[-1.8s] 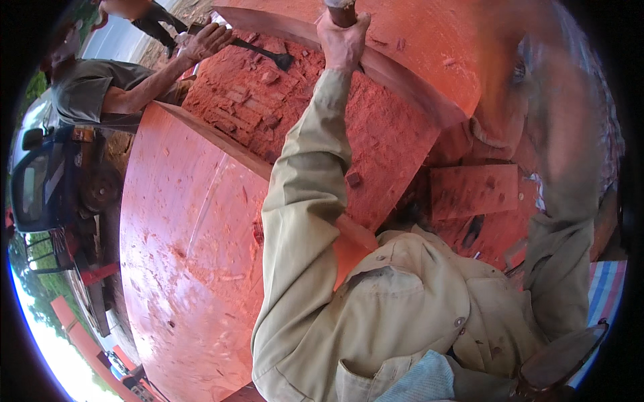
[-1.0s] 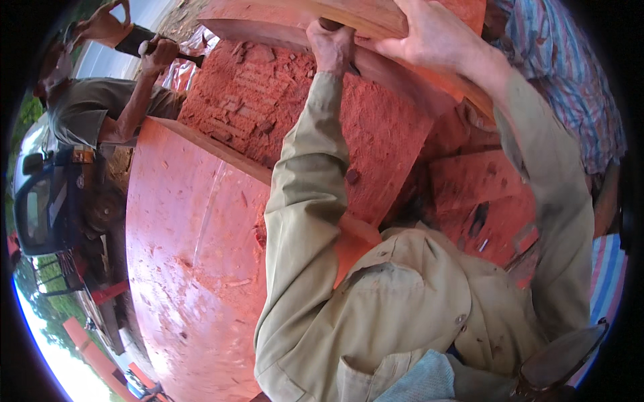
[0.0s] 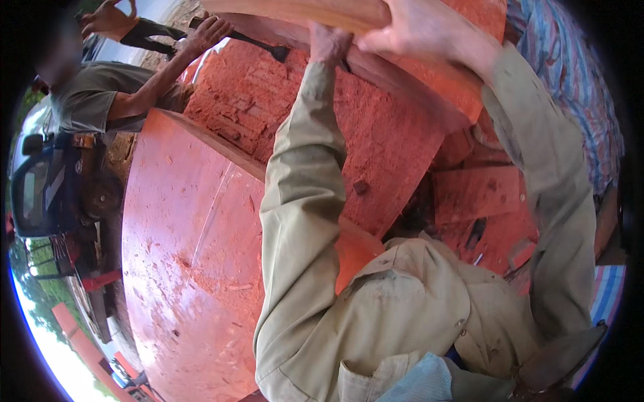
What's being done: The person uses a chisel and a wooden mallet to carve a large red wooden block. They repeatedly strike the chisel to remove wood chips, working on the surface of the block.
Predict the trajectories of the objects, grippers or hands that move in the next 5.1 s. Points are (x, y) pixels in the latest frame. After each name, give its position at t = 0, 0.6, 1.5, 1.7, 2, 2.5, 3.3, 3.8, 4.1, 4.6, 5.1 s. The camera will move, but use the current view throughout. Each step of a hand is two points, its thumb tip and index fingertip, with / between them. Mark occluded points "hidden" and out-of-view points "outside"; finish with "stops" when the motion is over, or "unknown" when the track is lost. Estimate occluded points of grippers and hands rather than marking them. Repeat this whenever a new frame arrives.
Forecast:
metal chisel with wooden handle: (335, 45) (405, 118) (414, 121) (414, 119) (407, 115) (402, 110) (397, 103) (358, 84) (378, 92) (373, 89) (317, 79)
long curved wooden mallet: (362, 15) (537, 104) (489, 227) (495, 219) (505, 211) (494, 179) (486, 165) (438, 136) (506, 160) (442, 128) (408, 143)
left hand: (354, 15)/(347, 13) (429, 137)/(440, 128) (438, 142)/(447, 135) (437, 138)/(444, 130) (429, 136)/(438, 126) (426, 128)/(433, 119) (419, 123)/(426, 113) (395, 99)/(401, 85) (407, 110)/(413, 96) (397, 106)/(403, 94) (366, 80)/(368, 66)
right hand: (370, 38)/(387, 7) (520, 113)/(519, 88) (485, 248)/(471, 228) (485, 241)/(473, 224) (501, 223)/(494, 200) (457, 188)/(464, 178) (451, 198)/(458, 188) (428, 176)/(440, 163) (460, 169)/(469, 152) (435, 164)/(445, 150) (407, 170)/(422, 154)

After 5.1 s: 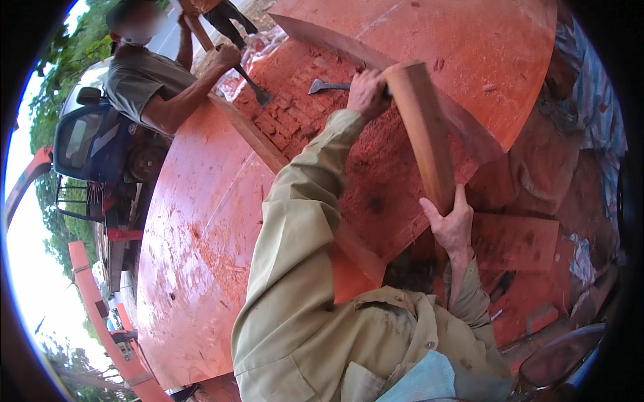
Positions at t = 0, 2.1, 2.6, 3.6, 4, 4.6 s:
metal chisel with wooden handle: (352, 87) (415, 102) (414, 101) (363, 69) (409, 111) (402, 106)
long curved wooden mallet: (433, 166) (517, 156) (474, 157) (500, 182) (519, 183) (455, 161)
left hand: (402, 95)/(404, 80) (442, 123)/(449, 107) (440, 120)/(447, 106) (385, 63)/(381, 52) (432, 134)/(439, 119) (429, 129)/(435, 114)
right hand: (426, 194)/(447, 181) (473, 183)/(489, 174) (457, 185)/(475, 174) (474, 208)/(483, 203) (487, 208)/(493, 203) (447, 189)/(463, 178)

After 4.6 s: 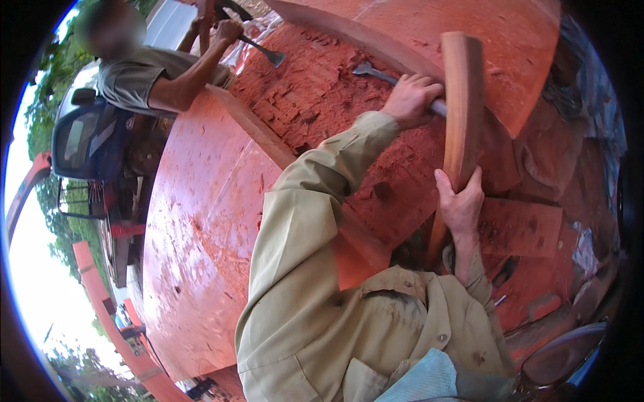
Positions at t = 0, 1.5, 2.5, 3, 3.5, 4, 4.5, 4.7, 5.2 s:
metal chisel with wooden handle: (404, 88) (385, 92) (381, 96) (381, 96) (362, 67) (400, 89) (392, 82) (392, 80) (386, 79)
long curved wooden mallet: (461, 146) (504, 168) (445, 139) (497, 158) (496, 152) (505, 170) (454, 124) (486, 137) (448, 129)
left hand: (433, 112)/(439, 96) (417, 106)/(420, 91) (407, 108)/(409, 98) (407, 110)/(409, 99) (388, 61)/(384, 50) (428, 107)/(433, 94) (418, 96)/(419, 85) (419, 98)/(422, 84) (414, 93)/(416, 82)
right hand: (453, 175)/(469, 163) (477, 195)/(482, 191) (439, 153)/(448, 148) (457, 154)/(463, 149) (471, 173)/(477, 165) (485, 189)/(487, 183) (441, 143)/(457, 131) (443, 145)/(451, 135) (436, 147)/(451, 138)

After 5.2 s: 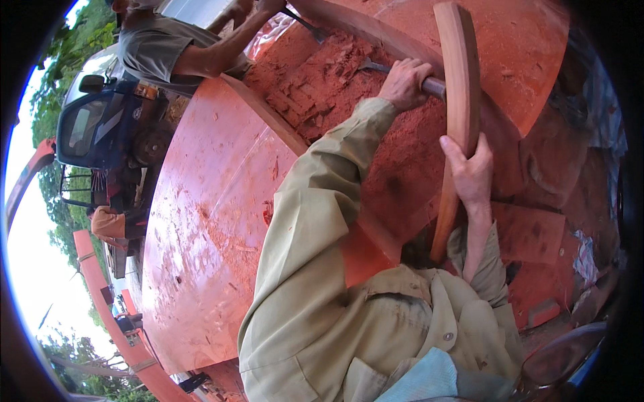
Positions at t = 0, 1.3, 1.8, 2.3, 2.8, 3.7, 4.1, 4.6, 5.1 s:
metal chisel with wooden handle: (402, 76) (390, 98) (388, 97) (388, 97) (364, 60) (381, 107) (377, 108) (375, 102) (362, 91)
long curved wooden mallet: (462, 126) (452, 137) (465, 137) (517, 161) (482, 154) (494, 147) (495, 144) (486, 145) (485, 158)
left hand: (429, 91)/(431, 81) (417, 106)/(419, 95) (416, 105)/(416, 97) (415, 108)/(414, 99) (382, 53)/(377, 46) (405, 118)/(406, 106) (401, 119)/(402, 107) (400, 114)/(400, 103) (389, 90)/(388, 85)
right hand: (451, 142)/(465, 135) (451, 148)/(457, 147) (458, 150)/(459, 151) (464, 150)/(467, 151) (464, 172)/(469, 167) (468, 156)/(471, 149) (471, 155)/(472, 148) (454, 158)/(458, 154) (467, 182)/(472, 174)

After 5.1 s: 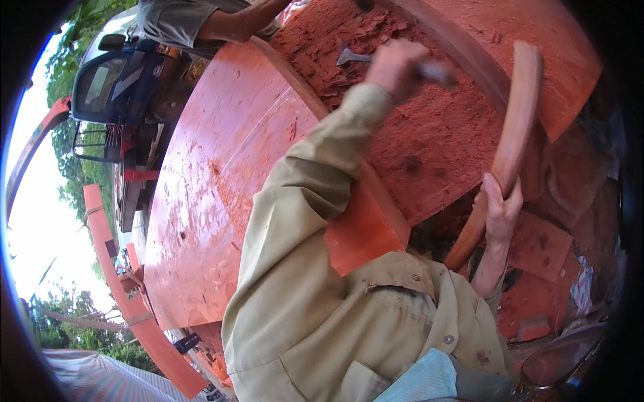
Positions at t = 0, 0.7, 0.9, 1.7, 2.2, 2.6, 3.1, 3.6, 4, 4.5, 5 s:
metal chisel with wooden handle: (392, 64) (394, 90) (396, 91) (396, 110) (412, 102) (386, 112) (377, 105) (379, 107) (373, 108) (372, 109) (324, 37)
long curved wooden mallet: (509, 156) (459, 130) (498, 137) (509, 153) (509, 146) (537, 164) (479, 124) (527, 159) (439, 123) (450, 124) (482, 136)
left hand: (420, 67)/(420, 62) (422, 104)/(425, 92) (422, 104)/(425, 92) (425, 120)/(429, 108) (440, 128)/(448, 116) (412, 132)/(419, 117) (407, 128)/(411, 107) (410, 128)/(414, 109) (404, 129)/(408, 112) (393, 125)/(399, 112) (352, 40)/(346, 28)
right hand: (488, 175)/(493, 169) (452, 157)/(464, 149) (473, 156)/(483, 146) (487, 176)/(493, 171) (487, 179)/(492, 171) (517, 178)/(520, 157) (461, 176)/(478, 152) (498, 178)/(510, 147) (438, 171)/(454, 148) (432, 172)/(454, 154) (455, 175)/(468, 159)

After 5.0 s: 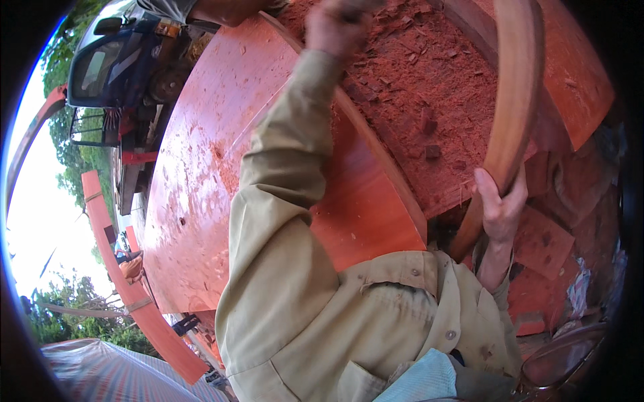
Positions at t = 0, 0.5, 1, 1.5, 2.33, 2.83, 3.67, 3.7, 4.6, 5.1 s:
metal chisel with wooden handle: (347, 12) (407, 94) (393, 85) (391, 83) (384, 76) (408, 85) (408, 88) (408, 87) (408, 79) (392, 85)
long curved wooden mallet: (509, 136) (546, 168) (553, 189) (494, 125) (450, 98) (513, 148) (544, 170) (549, 172) (520, 156) (557, 206)
left hand: (378, 17)/(373, 5) (436, 120)/(442, 103) (419, 104)/(426, 92) (408, 101)/(417, 89) (405, 90)/(412, 80) (429, 107)/(441, 85) (432, 104)/(438, 93) (432, 105)/(438, 94) (429, 92)/(441, 84) (409, 103)/(423, 92)
right hand: (481, 173)/(493, 157) (514, 196)/(524, 177) (523, 182)/(540, 150) (457, 163)/(478, 139) (442, 133)/(461, 115) (489, 178)/(499, 166) (489, 159)/(501, 146) (489, 160)/(500, 145) (495, 182)/(501, 176) (552, 195)/(560, 174)

